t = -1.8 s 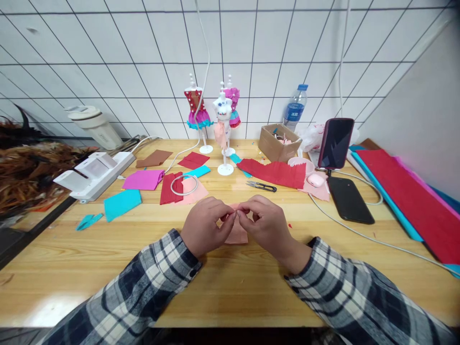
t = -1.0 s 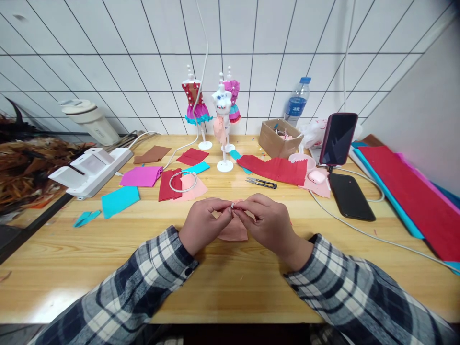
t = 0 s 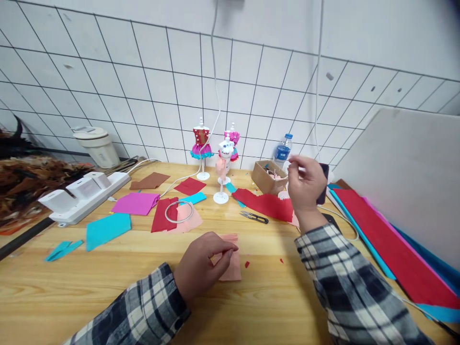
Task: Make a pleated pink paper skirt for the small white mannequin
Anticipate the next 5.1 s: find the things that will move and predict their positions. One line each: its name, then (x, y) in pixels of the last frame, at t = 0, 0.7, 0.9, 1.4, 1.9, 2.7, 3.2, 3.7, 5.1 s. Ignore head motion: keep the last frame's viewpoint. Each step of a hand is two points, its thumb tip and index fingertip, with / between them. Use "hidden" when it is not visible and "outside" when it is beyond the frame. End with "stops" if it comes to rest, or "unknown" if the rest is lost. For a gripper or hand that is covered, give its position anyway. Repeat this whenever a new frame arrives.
white tape backing strip: (286, 165) (272, 174) hidden hidden hidden hidden hidden hidden hidden
left hand: (230, 250)/(237, 251) (228, 246)/(235, 247) (230, 247)/(237, 246) (232, 248)/(239, 249) (231, 237)/(230, 216) (235, 234)/(233, 238) (242, 239)/(240, 239) (244, 241)/(241, 240) (247, 238)/(243, 241)
right hand: (292, 164)/(288, 157) (272, 186)/(268, 180) (243, 237)/(236, 230) (237, 245)/(234, 246) (252, 232)/(247, 229) (248, 233)/(245, 230) (243, 239)/(243, 229) (247, 239)/(245, 239) (245, 238)/(247, 241)

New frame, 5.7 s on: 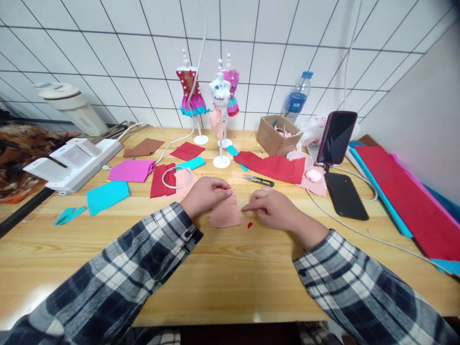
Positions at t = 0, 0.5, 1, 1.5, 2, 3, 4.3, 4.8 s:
small red paper scrap: (249, 225) (249, 225) (275, 219) (284, 221) hidden hidden hidden hidden
left hand: (236, 192)/(232, 195) (226, 189)/(224, 191) (224, 190)/(223, 193) (227, 192)/(226, 195) (225, 190)/(225, 193) (232, 191)/(231, 192) (234, 187)/(234, 191) (228, 188)/(228, 193)
right hand: (258, 206)/(244, 208) (249, 223)/(237, 218) (277, 217)/(268, 211) (285, 220)/(281, 219) (319, 109)/(314, 124) (236, 193)/(232, 187) (240, 189)/(236, 188) (239, 191)/(236, 192)

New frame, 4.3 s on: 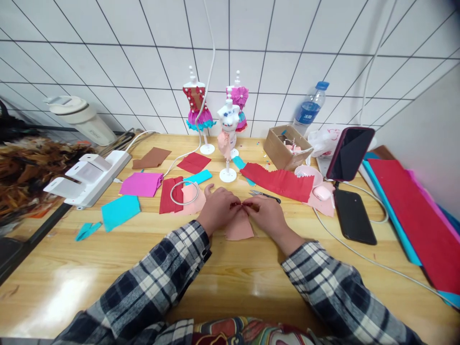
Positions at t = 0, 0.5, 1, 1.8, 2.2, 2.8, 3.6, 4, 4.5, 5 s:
pink crepe paper piece: (239, 223) (236, 225) (237, 226) (236, 221) (245, 186) (245, 212) (243, 215) (245, 216) stops
left hand: (241, 205)/(241, 208) (235, 206)/(236, 211) (234, 212)/(235, 215) (234, 205)/(236, 198) (226, 205)/(224, 197) (246, 226)/(243, 230) (245, 233)/(240, 230) (243, 228)/(237, 225) (244, 225)/(244, 220) (246, 225)/(245, 228)
right hand: (246, 206)/(243, 204) (246, 209)/(243, 210) (254, 208)/(245, 203) (246, 207)/(247, 208) (254, 198)/(252, 197) (251, 231)/(247, 222) (255, 230)/(254, 231) (253, 227)/(257, 232) (249, 231)/(257, 232) (259, 221)/(259, 215)

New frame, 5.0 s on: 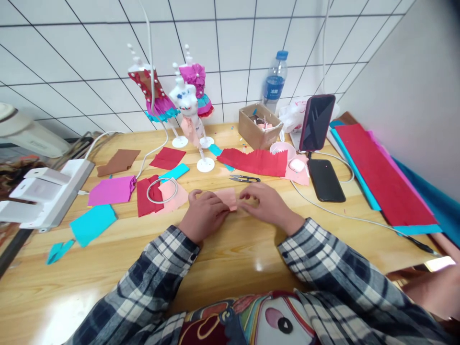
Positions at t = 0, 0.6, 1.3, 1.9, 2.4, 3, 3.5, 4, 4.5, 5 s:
pink crepe paper piece: (227, 198) (223, 208) (225, 215) (226, 217) (228, 217) (229, 218) (230, 219) (232, 220) (227, 213) (229, 211)
left hand: (228, 210)/(229, 213) (229, 212)/(228, 205) (229, 210)/(228, 212) (225, 206)/(223, 208) (230, 203)/(230, 204) (226, 205)/(228, 207) (229, 207)/(226, 213) (227, 211)/(231, 212) (225, 207)/(225, 209) (229, 210)/(228, 207)
right hand: (241, 203)/(240, 198) (234, 210)/(232, 211) (233, 209)/(232, 210) (233, 206)/(233, 208) (234, 203)/(233, 204) (236, 205)/(236, 207) (245, 210)/(237, 210) (237, 206)/(236, 208) (235, 209)/(231, 202) (234, 208)/(232, 208)

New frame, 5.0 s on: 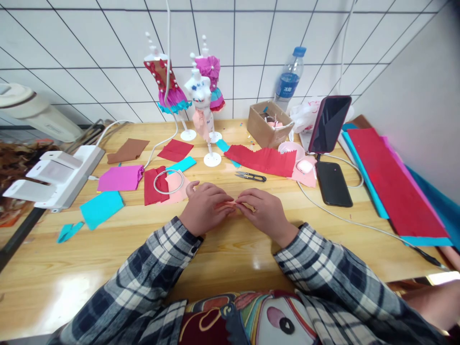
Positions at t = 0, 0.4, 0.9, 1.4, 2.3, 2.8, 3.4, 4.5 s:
pink crepe paper piece: (233, 206) (234, 203) (236, 198) (235, 199) (232, 201) (237, 199) (237, 199) (231, 219)
left hand: (234, 206)/(232, 203) (232, 199)/(232, 202) (238, 214)/(235, 209) (234, 208)/(234, 213) (225, 206)/(219, 208) (234, 208)/(234, 212) (238, 210)/(236, 208) (236, 209)/(234, 212)
right hand: (238, 204)/(236, 203) (240, 200)/(235, 200) (245, 209)/(245, 210) (241, 213)/(240, 209) (243, 207)/(243, 210) (242, 207)/(246, 208) (242, 208)/(242, 208) (239, 209)/(239, 212)

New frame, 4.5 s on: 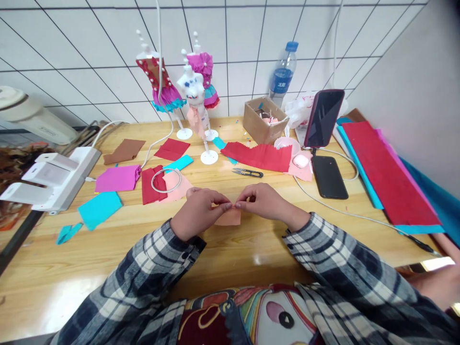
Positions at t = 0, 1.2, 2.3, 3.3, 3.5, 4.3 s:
pink crepe paper piece: (229, 215) (230, 209) (225, 205) (224, 202) stops
thin white tape roll: (166, 180) (166, 180) (166, 180) (166, 180) (167, 178) (168, 170)
left hand: (233, 204)/(231, 208) (228, 203)/(227, 206) (216, 199)/(223, 201) (214, 194)/(213, 192) (178, 182)/(178, 182) (175, 183)/(176, 183)
right hand: (236, 205)/(237, 208) (237, 201)/(236, 202) (238, 202)/(233, 197) (235, 194)/(234, 194) (238, 189)/(235, 187) (236, 184)/(233, 183)

